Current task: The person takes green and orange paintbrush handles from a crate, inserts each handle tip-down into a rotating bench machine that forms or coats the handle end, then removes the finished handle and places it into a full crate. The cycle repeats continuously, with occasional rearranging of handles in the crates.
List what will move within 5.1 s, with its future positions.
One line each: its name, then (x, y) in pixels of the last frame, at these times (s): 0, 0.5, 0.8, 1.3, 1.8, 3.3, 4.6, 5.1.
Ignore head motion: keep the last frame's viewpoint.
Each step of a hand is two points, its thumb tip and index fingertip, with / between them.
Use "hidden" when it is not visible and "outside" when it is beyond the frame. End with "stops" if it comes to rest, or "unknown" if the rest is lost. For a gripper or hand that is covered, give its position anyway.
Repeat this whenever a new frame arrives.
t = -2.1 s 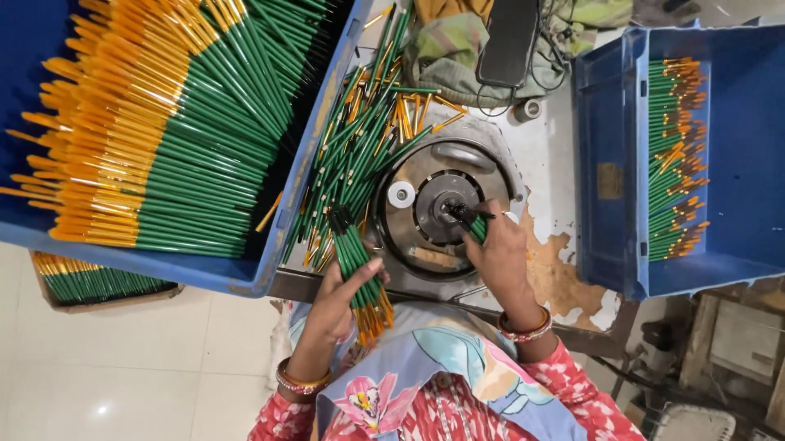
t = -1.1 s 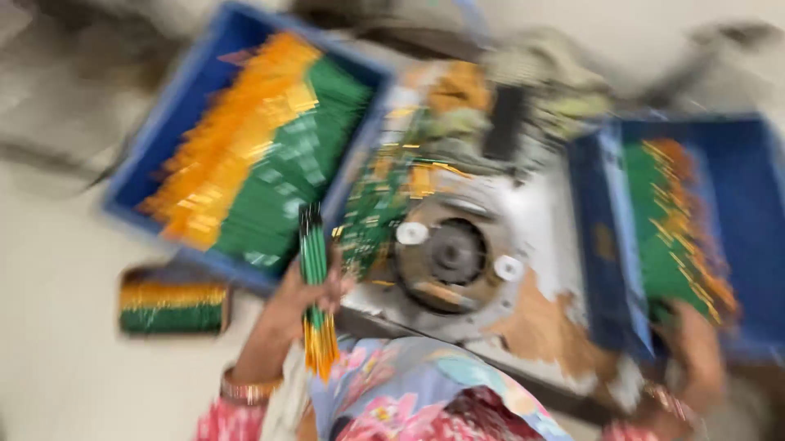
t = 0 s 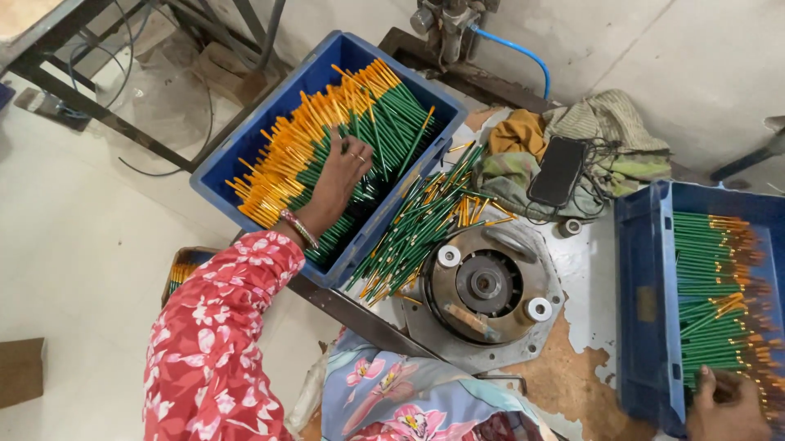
large bundle of green and orange paintbrushes: hidden hidden (310, 188) (323, 155) (383, 157) (371, 327) (414, 338) (398, 336)
green paintbrush: hidden hidden hidden hidden hidden (547, 287) (452, 332) (522, 298)
left hand: (341, 173)/(367, 153) (332, 224)/(340, 195) (326, 211)/(344, 195) (348, 176)/(363, 159) (398, 135)/(395, 118) (381, 305)/(386, 288) (437, 345)/(439, 311) (408, 310)/(409, 298)
right hand: (705, 378)/(711, 388) (711, 384)/(719, 393) (712, 385)/(721, 393) (718, 380)/(728, 389) (674, 321)/(689, 321) (573, 286)/(569, 290) (447, 344)/(466, 342) (524, 300)/(524, 290)

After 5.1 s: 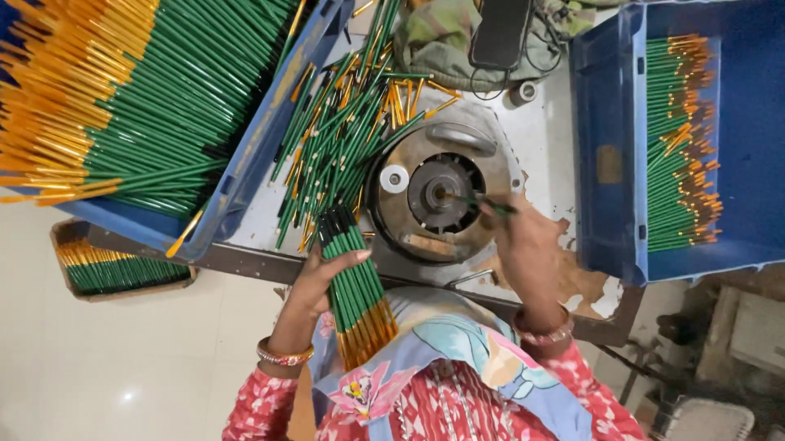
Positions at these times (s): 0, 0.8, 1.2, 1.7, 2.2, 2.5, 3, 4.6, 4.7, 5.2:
large bundle of green and orange paintbrushes: (356, 288) (369, 285) (327, 295) (317, 341) (280, 299) (281, 321) (58, 282) (170, 211) (166, 216) (128, 252)
green paintbrush: (488, 212) (476, 221) (561, 197) (469, 205) (473, 212) (391, 283) (384, 259) hidden hidden hidden
green paintbrush: (476, 201) (472, 205) (509, 196) (461, 197) (473, 204) (389, 277) (383, 253) hidden hidden hidden
left hand: (359, 257)/(355, 238) (386, 267)/(363, 227) (337, 265)/(333, 238) (338, 319)/(356, 286) (278, 266)/(282, 234) (259, 285)/(263, 242) outside (61, 168)/(92, 166) (45, 186)/(76, 179) (14, 228)/(46, 216)
right hand: (491, 214)/(489, 203) (457, 212)/(451, 201) (537, 190)/(539, 193) (465, 214)/(464, 193) (463, 211)/(466, 200) (408, 285)/(389, 261) (365, 264)/(352, 254) (550, 179)/(557, 161) (427, 245)/(415, 220) (216, 281)/(184, 258)

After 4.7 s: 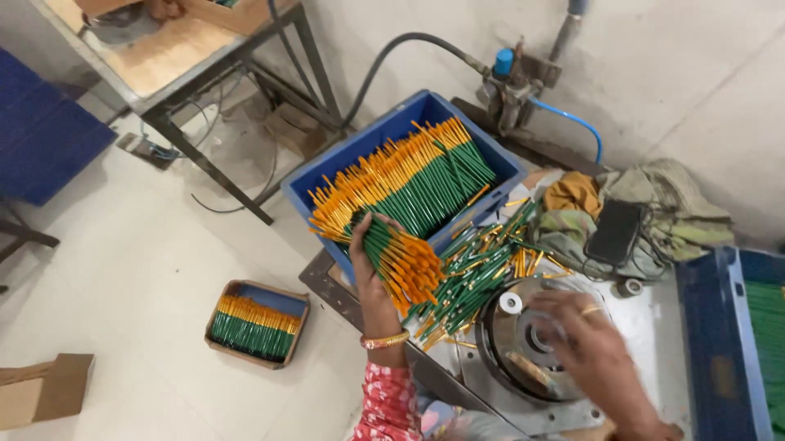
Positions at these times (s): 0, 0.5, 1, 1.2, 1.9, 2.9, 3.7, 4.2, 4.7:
large bundle of green and orange paintbrushes: (395, 255) (378, 260) (392, 255) (396, 256) (401, 257) (412, 272) (391, 253) (396, 262) (401, 258)
left hand: (363, 220)/(373, 222) (350, 229)/(361, 230) (362, 224)/(372, 224) (367, 222)/(378, 223) (373, 230)/(381, 224) (384, 235)/(392, 233) (366, 216)/(373, 218) (375, 220)/(385, 219) (382, 231)/(389, 222)
right hand: (544, 331)/(540, 307) (416, 288)/(413, 266) (422, 281)/(420, 250) (425, 280)/(420, 251) (422, 281)/(431, 249) (437, 303)/(436, 272) (550, 275)/(552, 265) (443, 293)/(438, 277) (425, 278)/(425, 254)

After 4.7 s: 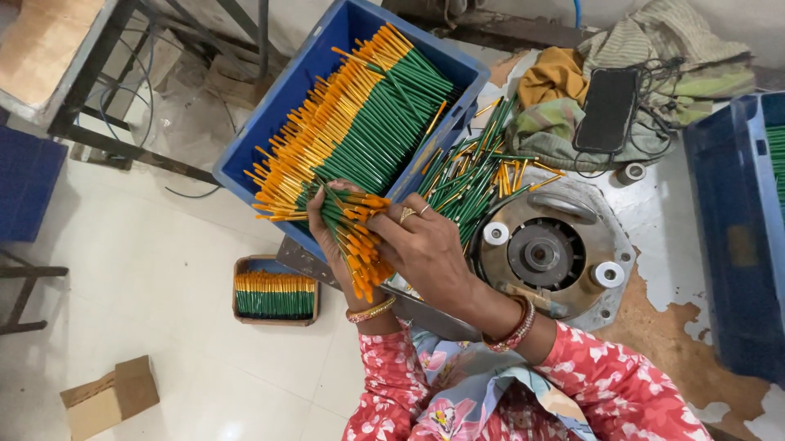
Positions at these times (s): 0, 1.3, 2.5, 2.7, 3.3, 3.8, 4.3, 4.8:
large bundle of green and orange paintbrushes: (350, 228) (345, 235) (359, 223) (362, 220) (376, 213) (380, 216) (440, 320) (426, 313)
green paintbrush: hidden hidden hidden hidden hidden hidden (416, 206) (456, 169)
left hand: (317, 206)/(325, 191) (301, 199)/(310, 195) (336, 206)/(330, 191) (327, 196)/(334, 185) (341, 188)/(345, 177) (345, 186)/(356, 181) (447, 300)/(448, 266) (431, 297)/(436, 263)
right hand: (382, 243)/(371, 219) (511, 170)/(516, 162) (398, 240)/(385, 225) (401, 239)/(391, 216) (421, 238)/(413, 208) (425, 247)/(419, 223) (434, 194)/(432, 171) (475, 118)/(476, 126)

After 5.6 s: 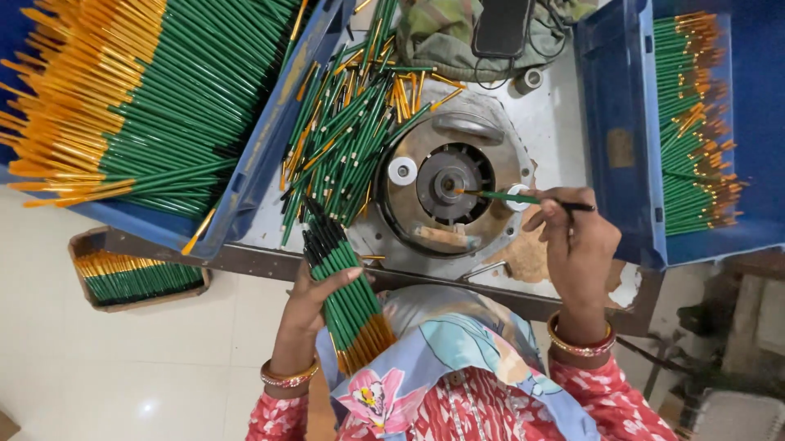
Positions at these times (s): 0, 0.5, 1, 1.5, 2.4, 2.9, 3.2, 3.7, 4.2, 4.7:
large bundle of green and orange paintbrushes: (345, 294) (355, 284) (366, 276) (359, 283) (361, 279) (357, 273) (360, 278) (359, 279) (372, 274) (364, 276)
few green paintbrushes: (521, 198) (470, 186) (471, 184) (568, 172) (472, 187) (553, 191) (480, 193) (475, 193) (468, 230) (481, 192)
left hand: (352, 274)/(346, 247) (363, 259)/(349, 234) (377, 261)/(359, 230) (376, 264)/(366, 237) (371, 259)/(361, 236) (377, 255)/(364, 230) (361, 253)/(354, 234) (362, 251)/(356, 235) (400, 262)/(381, 225) (367, 242)/(360, 230)
right hand: (547, 195)/(544, 195) (469, 189)/(474, 183) (471, 188)/(464, 179) (543, 177)/(542, 180) (465, 189)/(468, 177) (514, 202)/(512, 200) (488, 200)/(489, 185) (471, 197)/(474, 179) (458, 228)/(473, 216) (474, 192)/(483, 178)

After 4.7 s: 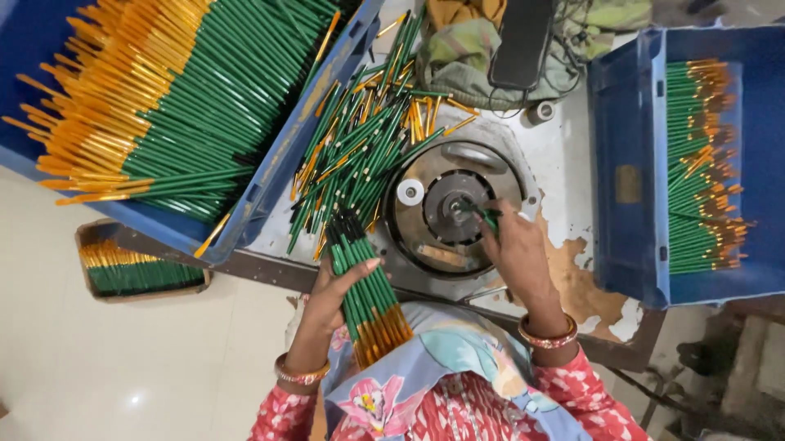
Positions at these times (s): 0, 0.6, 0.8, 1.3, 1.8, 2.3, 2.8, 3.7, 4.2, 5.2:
large bundle of green and orange paintbrushes: (365, 292) (370, 288) (384, 278) (366, 289) (366, 290) (363, 296) (357, 289) (380, 288) (356, 285) (359, 293)
few green paintbrushes: (487, 218) (479, 215) (432, 265) (480, 217) (476, 217) (477, 252) (485, 218) (480, 223) (552, 225) (475, 213)
left hand: (371, 259)/(365, 245) (384, 272)/(370, 248) (407, 288)/(392, 250) (369, 266)/(363, 248) (373, 267)/(365, 246) (389, 281)/(374, 254) (363, 262)/(358, 244) (402, 284)/(389, 258) (387, 279)/(373, 249) (373, 278)/(366, 253)
right hand: (480, 217)/(490, 204) (477, 225)/(477, 205) (449, 255)/(450, 233) (487, 227)/(493, 205) (473, 222)/(478, 203) (464, 254)/(471, 239) (482, 229)/(482, 204) (477, 226)/(476, 213) (506, 241)/(507, 232) (476, 220)/(480, 202)

